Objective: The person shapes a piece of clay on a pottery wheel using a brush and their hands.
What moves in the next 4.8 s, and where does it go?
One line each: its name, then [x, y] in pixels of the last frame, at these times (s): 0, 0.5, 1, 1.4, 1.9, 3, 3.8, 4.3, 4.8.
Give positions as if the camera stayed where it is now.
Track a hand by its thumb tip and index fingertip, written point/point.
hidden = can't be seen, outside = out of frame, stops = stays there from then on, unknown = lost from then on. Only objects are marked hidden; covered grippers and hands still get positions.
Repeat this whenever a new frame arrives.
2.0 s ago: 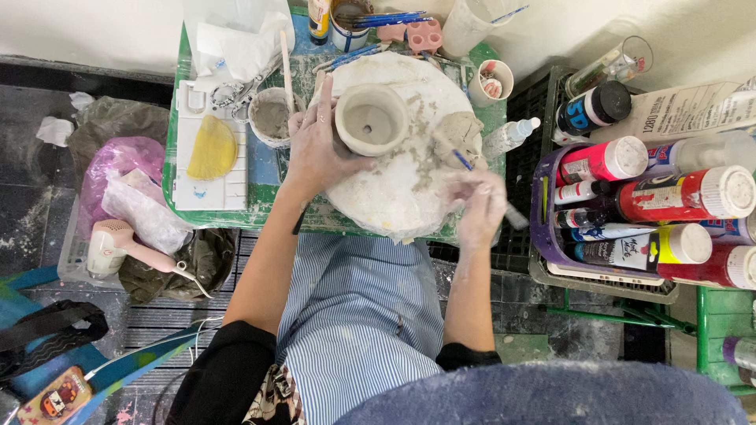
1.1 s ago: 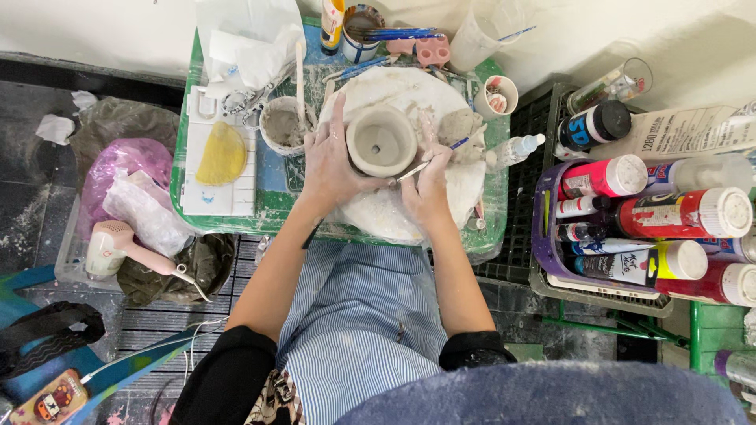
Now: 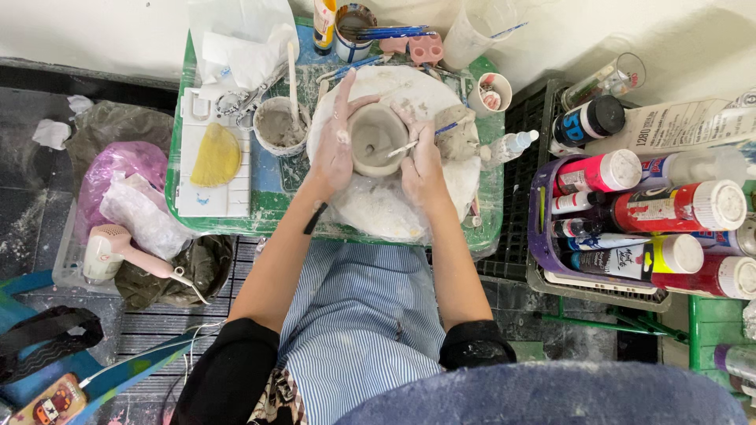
blue and white paintbrush: [425, 138] [421, 130] [464, 171] [431, 176] [442, 189] [449, 206] [432, 236] [437, 243] [473, 208]
small gray clay pot: [377, 139] [376, 140] [378, 140] [379, 140] [384, 143] [390, 152] [389, 148] [389, 146] [414, 105]
left hand: [340, 131]/[346, 69] [330, 129]/[345, 74] [392, 191]/[351, 86] [401, 176]/[349, 90] [408, 177]/[362, 106] [386, 190]/[337, 116] [383, 188]/[333, 115] [382, 185]/[324, 110] [382, 185]/[328, 118]
right hand: [411, 156]/[410, 129] [414, 146]/[410, 130] [431, 167]/[446, 168] [410, 179]/[415, 177] [420, 183]/[426, 183] [452, 206]/[445, 202] [437, 234]/[435, 231] [443, 243]/[440, 240] [472, 207]/[471, 200]

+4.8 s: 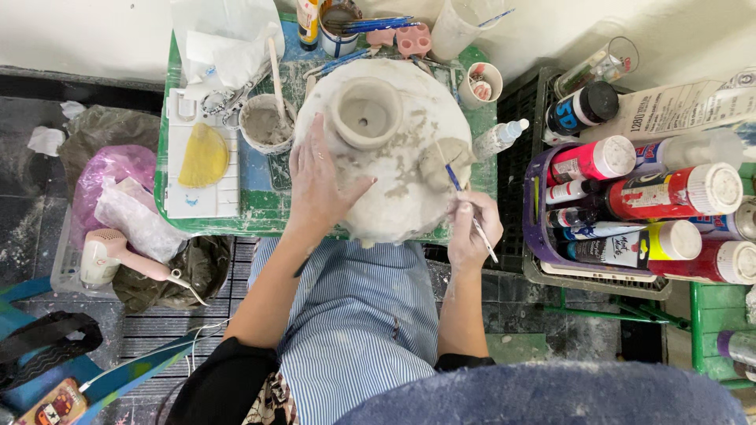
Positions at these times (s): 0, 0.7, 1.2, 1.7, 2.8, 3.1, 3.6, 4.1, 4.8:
blue and white paintbrush: [465, 203] [428, 175] [459, 182] [464, 177] [450, 187] [440, 169] [465, 182] [485, 184] [338, 161]
left hand: [373, 184]/[315, 117] [371, 171]/[338, 123] [370, 170]/[336, 117] [369, 170]/[336, 118] [344, 147]/[323, 105] [347, 158]/[325, 117] [351, 166]/[321, 121] [357, 183]/[317, 135] [260, 177]/[256, 173]
right hand: [465, 202]/[464, 196] [422, 176]/[433, 173] [448, 176]/[457, 175] [453, 174]/[462, 171] [443, 186]/[453, 182] [431, 164]/[442, 166] [456, 170]/[463, 175] [478, 170]/[487, 174] [324, 166]/[326, 157]

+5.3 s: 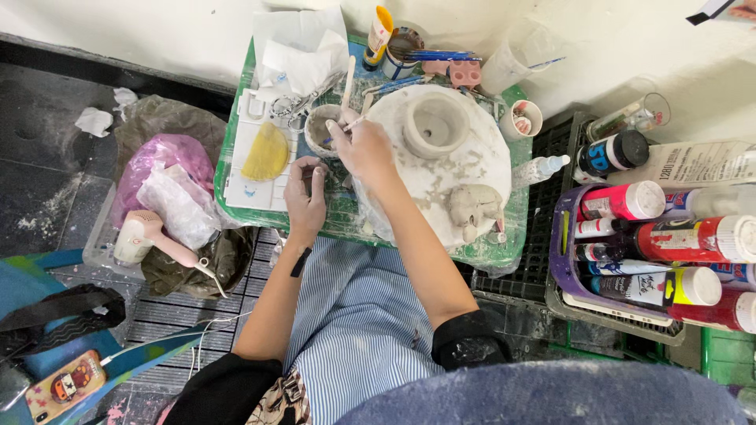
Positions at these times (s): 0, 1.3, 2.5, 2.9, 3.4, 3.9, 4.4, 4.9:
blue and white paintbrush: [360, 116] [389, 113] [506, 181] [480, 179] [487, 186] [370, 156] [378, 175] [497, 191]
left hand: [319, 170]/[318, 163] [332, 174]/[308, 143] [330, 171]/[308, 141] [331, 171]/[309, 141] stops
right hand: [333, 121]/[341, 121] [391, 95]/[384, 108] [501, 182]/[507, 178] [478, 181]/[488, 175] [485, 186]/[495, 182] [360, 154]/[370, 157] [375, 173]/[385, 171] [485, 184]/[493, 181]

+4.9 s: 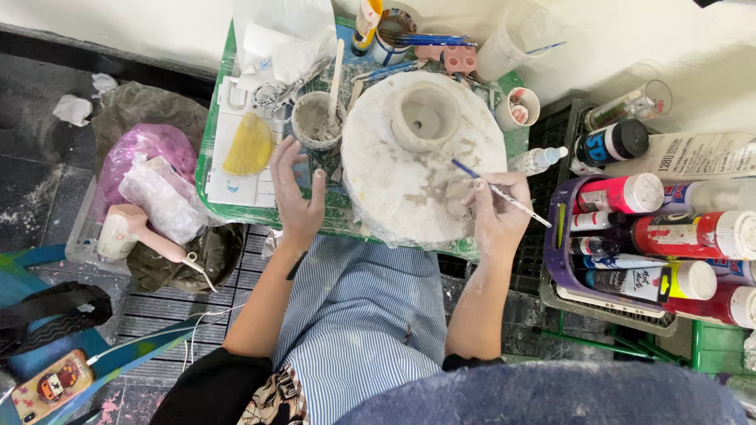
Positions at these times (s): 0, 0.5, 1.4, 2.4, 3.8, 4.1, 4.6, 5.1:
blue and white paintbrush: [490, 187] [491, 181] [475, 186] [456, 198] [455, 213] [407, 189] [455, 222] [441, 211]
left hand: [323, 170]/[300, 142] [409, 185]/[375, 126] [408, 183]/[377, 126] [407, 181]/[376, 126] [407, 181]/[374, 128] [406, 187]/[371, 138] [404, 196]/[355, 133] [401, 191]/[353, 133]
right hand: [478, 180]/[486, 177] [483, 178]/[490, 175] [471, 184]/[478, 180] [449, 191]/[456, 188] [444, 201]/[452, 202] [403, 186]/[408, 181] [443, 216]/[448, 212] [436, 207]/[439, 203]

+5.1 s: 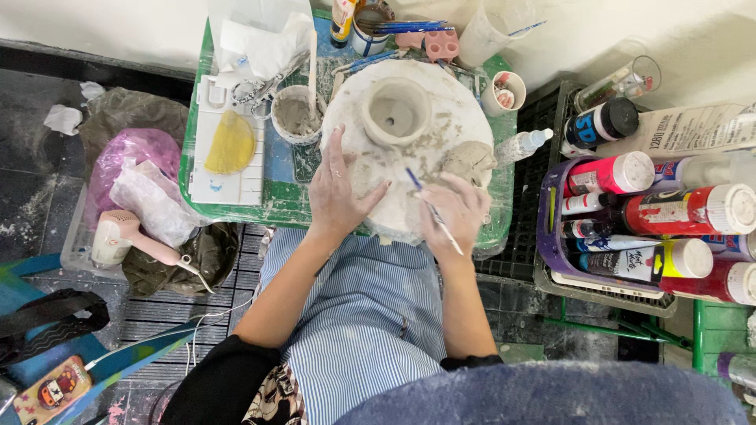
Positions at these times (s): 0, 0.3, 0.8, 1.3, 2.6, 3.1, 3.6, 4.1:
blue and white paintbrush: [428, 203] [455, 209] [482, 184] [424, 176] [471, 194] [457, 182] [493, 165] [472, 136]
small gray clay pot: [395, 112] [395, 112] [395, 112] [395, 112] [395, 112] [395, 112] [395, 112] [468, 93]
left hand: [387, 185]/[334, 128] [374, 172]/[338, 113] [374, 170]/[352, 126] [391, 190]/[370, 144] [368, 168]/[356, 128] [367, 170]/[357, 134] [402, 159]/[387, 85] [435, 151]/[425, 48]
right hand: [423, 199]/[426, 195] [443, 204]/[452, 202] [468, 182]/[477, 177] [416, 176]/[424, 173] [462, 191]/[472, 186] [453, 180]/[459, 180] [467, 174]/[481, 166] [452, 128]/[468, 125]

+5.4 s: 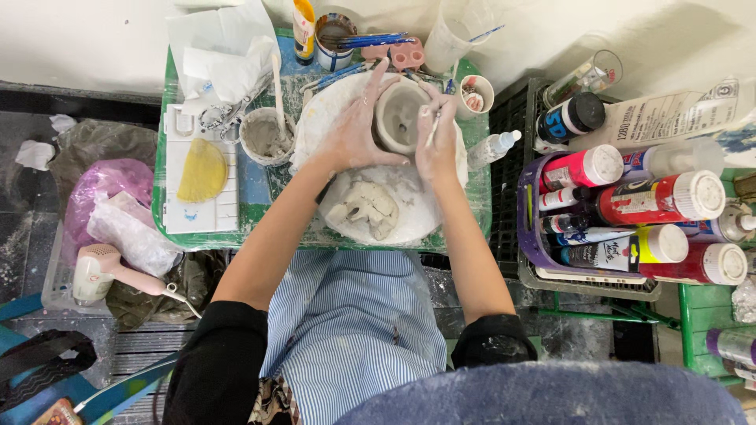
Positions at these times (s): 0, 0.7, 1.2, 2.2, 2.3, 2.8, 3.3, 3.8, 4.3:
blue and white paintbrush: [439, 113] [435, 111] [445, 105] [455, 106] [452, 115] [492, 168] [478, 154] [486, 189] [413, 158]
small gray clay pot: [404, 118] [399, 118] [403, 120] [406, 120] [405, 118] [396, 116] [384, 122] [370, 129] [358, 146]
left hand: [406, 163]/[382, 59] [403, 163]/[380, 60] [404, 162]/[379, 62] [404, 164]/[373, 57] [405, 165]/[374, 59] [396, 165]/[346, 69] [346, 110]/[347, 70] [332, 162]/[312, 103] [318, 179]/[310, 123]
right hand: [428, 108]/[432, 107] [429, 98]/[420, 88] [437, 94]/[427, 91] [458, 103]/[445, 105] [453, 110]/[443, 113] [493, 165]/[472, 156] [480, 150]/[464, 148] [476, 180]/[465, 169] [405, 158]/[407, 151]

